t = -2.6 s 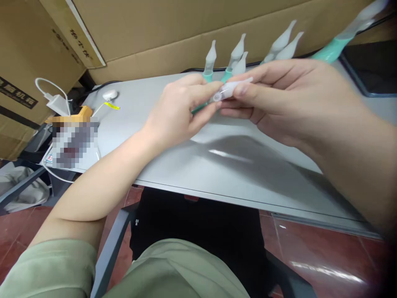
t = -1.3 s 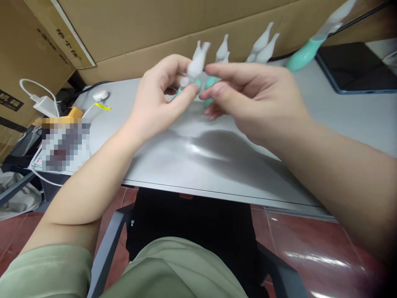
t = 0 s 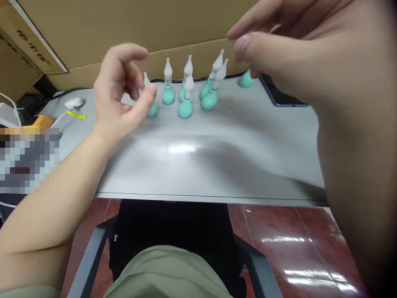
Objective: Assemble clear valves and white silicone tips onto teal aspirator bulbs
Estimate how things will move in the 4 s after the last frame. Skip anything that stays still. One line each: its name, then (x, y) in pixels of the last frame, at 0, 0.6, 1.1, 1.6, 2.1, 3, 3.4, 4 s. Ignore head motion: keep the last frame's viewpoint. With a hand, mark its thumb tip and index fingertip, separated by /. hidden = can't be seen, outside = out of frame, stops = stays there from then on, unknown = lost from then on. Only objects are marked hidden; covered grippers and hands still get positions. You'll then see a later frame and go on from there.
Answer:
teal aspirator bulb: (209, 101) (211, 101) (205, 120) (176, 139) (173, 132) (177, 132) stops
clear plastic valve: (215, 85) (218, 86) (217, 96) (189, 123) (189, 124) (191, 126) stops
white silicone tip: (221, 72) (224, 73) (229, 76) (198, 110) (203, 116) (207, 117) stops
left hand: (158, 94)/(150, 67) (175, 147)/(174, 148) (185, 128)/(187, 115) (190, 139)/(190, 138) (185, 137)/(175, 141) (190, 136)/(192, 141) (190, 136)/(192, 142) (190, 139)/(194, 141)
right hand: (208, 56)/(220, 44) (201, 95)/(217, 66) (200, 105)/(227, 61) (187, 125)/(195, 109) (178, 132)/(187, 122) (184, 131)/(189, 126) stops

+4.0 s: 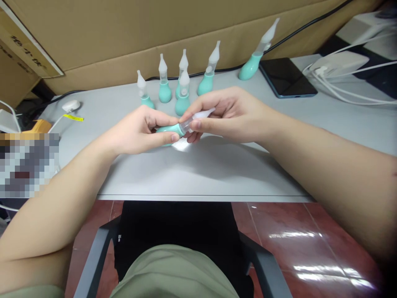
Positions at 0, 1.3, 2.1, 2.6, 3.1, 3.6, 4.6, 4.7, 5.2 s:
clear plastic valve: (187, 126) (193, 114) (197, 126) (181, 124) (180, 123) (180, 127) (168, 118) (166, 117) (170, 122)
white silicone tip: (203, 115) (211, 102) (204, 110) (197, 111) (192, 119) (189, 125) (193, 129) (184, 143) (178, 152)
left hand: (184, 138)/(189, 140) (178, 141)/(177, 129) (175, 148)/(183, 110) (190, 153)/(183, 117) (202, 135)/(186, 130) (200, 141)/(181, 135) (182, 123)/(171, 121) (181, 121)/(170, 116) (184, 126)/(173, 118)
right hand: (177, 131)/(181, 126) (185, 114)/(191, 110) (185, 116)/(185, 122) (181, 115)/(190, 113) (176, 130)/(182, 119) (175, 133)/(184, 123) (175, 143)/(189, 129) (176, 151)/(184, 144) (172, 147)/(181, 146)

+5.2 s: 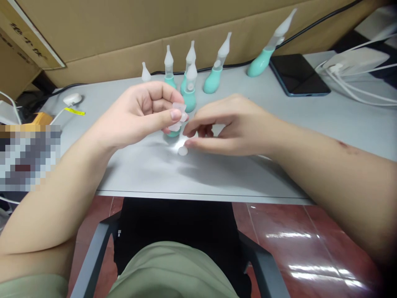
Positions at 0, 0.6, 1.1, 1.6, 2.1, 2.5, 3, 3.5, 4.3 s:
teal aspirator bulb: (173, 132) (173, 132) (173, 133) (179, 127) (187, 119) stops
clear plastic valve: (177, 117) (182, 115) (180, 115) (185, 121) (183, 118) (183, 115) (182, 117) stops
left hand: (194, 121)/(180, 112) (204, 116)/(178, 105) (205, 117)/(182, 105) (194, 127)/(190, 112) (204, 122)/(183, 109) (209, 110)/(178, 107) (205, 122)/(181, 112) (208, 116)/(180, 110) (210, 116)/(181, 111)
right hand: (178, 144)/(188, 143) (186, 113)/(196, 119) (167, 130)/(171, 124) unknown

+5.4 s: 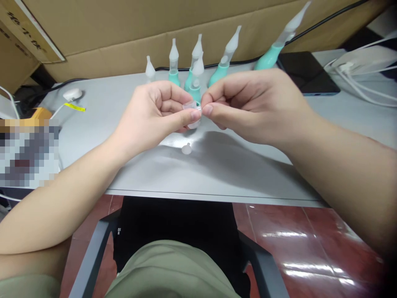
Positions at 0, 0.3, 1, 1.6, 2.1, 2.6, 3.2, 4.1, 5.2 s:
left hand: (223, 108)/(186, 106) (224, 110)/(187, 106) (229, 108)/(188, 106) (224, 111)/(190, 108) (224, 113)/(192, 109) (232, 114)/(195, 111) (230, 112)/(192, 108) (233, 108)/(194, 109) (237, 109)/(197, 111)
right hand: (191, 110)/(207, 117) (187, 112)/(209, 116) (183, 114)/(204, 114) (182, 119)/(205, 118) (192, 120)/(210, 117) (189, 121)/(208, 119) (185, 117)/(204, 109) (187, 114)/(204, 110) (189, 115)/(206, 112)

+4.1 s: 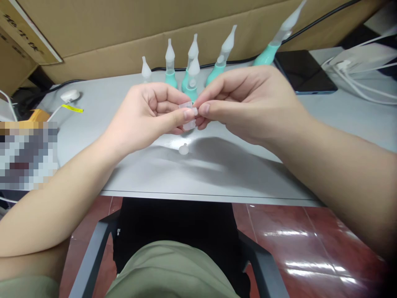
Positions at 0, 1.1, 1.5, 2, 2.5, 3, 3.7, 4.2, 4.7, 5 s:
left hand: (224, 108)/(188, 109) (229, 109)/(190, 111) (222, 105)/(187, 106) (220, 107)/(184, 104) (222, 114)/(188, 105) (221, 118)/(192, 107) (219, 118)/(189, 108) (219, 114)/(185, 106) stops
right hand: (181, 114)/(197, 110) (183, 115)/(199, 112) (180, 113)/(194, 107) (176, 116)/(199, 113) (174, 113)/(202, 117) (180, 113)/(203, 115) (176, 115)/(200, 112) (177, 112)/(193, 112) (176, 114)/(198, 113) (178, 110)/(198, 112)

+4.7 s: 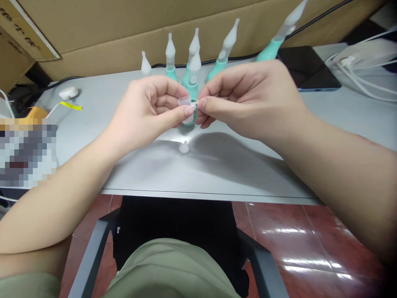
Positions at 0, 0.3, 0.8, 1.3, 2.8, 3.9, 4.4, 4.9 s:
clear plastic valve: (187, 109) (186, 107) (185, 105) (185, 108) (186, 114) (185, 126) stops
left hand: (220, 113)/(183, 101) (219, 110)/(183, 100) (206, 118)/(180, 104) (207, 123)/(184, 108) (188, 125)/(187, 116) (176, 130)/(189, 122) (176, 133)/(191, 127) (172, 136)/(190, 123)
right hand: (177, 111)/(199, 110) (178, 106)/(199, 108) (176, 113)/(199, 103) (181, 112)/(195, 108) (188, 114)/(198, 118) (196, 138)/(194, 148) (197, 137)/(191, 144) (190, 145)/(184, 152)

